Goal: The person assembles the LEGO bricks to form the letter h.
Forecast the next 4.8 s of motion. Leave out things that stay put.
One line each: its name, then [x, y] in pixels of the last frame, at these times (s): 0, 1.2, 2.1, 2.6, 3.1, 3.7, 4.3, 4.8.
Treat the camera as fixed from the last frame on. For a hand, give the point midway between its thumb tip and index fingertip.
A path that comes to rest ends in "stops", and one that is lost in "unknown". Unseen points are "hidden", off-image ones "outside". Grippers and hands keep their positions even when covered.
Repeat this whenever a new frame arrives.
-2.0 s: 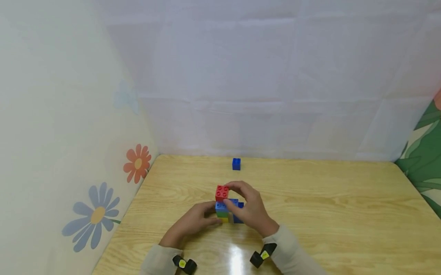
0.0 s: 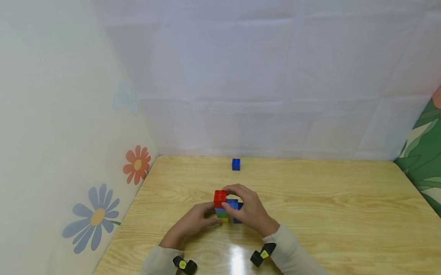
right hand: [208, 196] [207, 197] [208, 197] [207, 197] [207, 198] [208, 199] [228, 184] [229, 183]

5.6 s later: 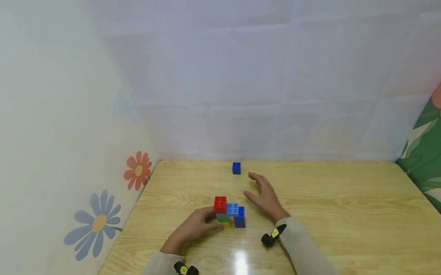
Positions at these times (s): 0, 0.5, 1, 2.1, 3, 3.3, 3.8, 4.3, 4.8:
blue square LEGO brick: [236, 168] [236, 168] [236, 168] [237, 170] [244, 174] [244, 181] [250, 189] [244, 189] [229, 193]
right hand: [232, 181] [231, 173] [227, 166] [224, 168] [231, 172] [232, 177] [238, 185] [235, 188] [221, 192]

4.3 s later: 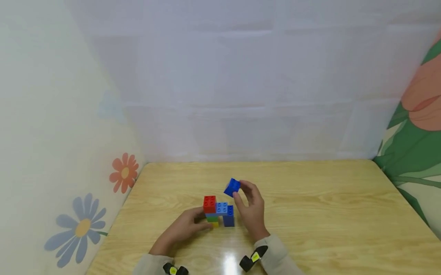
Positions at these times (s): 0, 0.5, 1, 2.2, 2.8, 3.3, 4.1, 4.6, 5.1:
blue square LEGO brick: [232, 187] [217, 191] [211, 195] stops
left hand: [201, 216] [202, 215] [201, 216] [201, 215] [201, 215] [201, 215] [201, 215] [201, 212] [193, 206]
right hand: [223, 187] [209, 191] [203, 194] [198, 196] [198, 196] [198, 195] [198, 196] [206, 193] [214, 207]

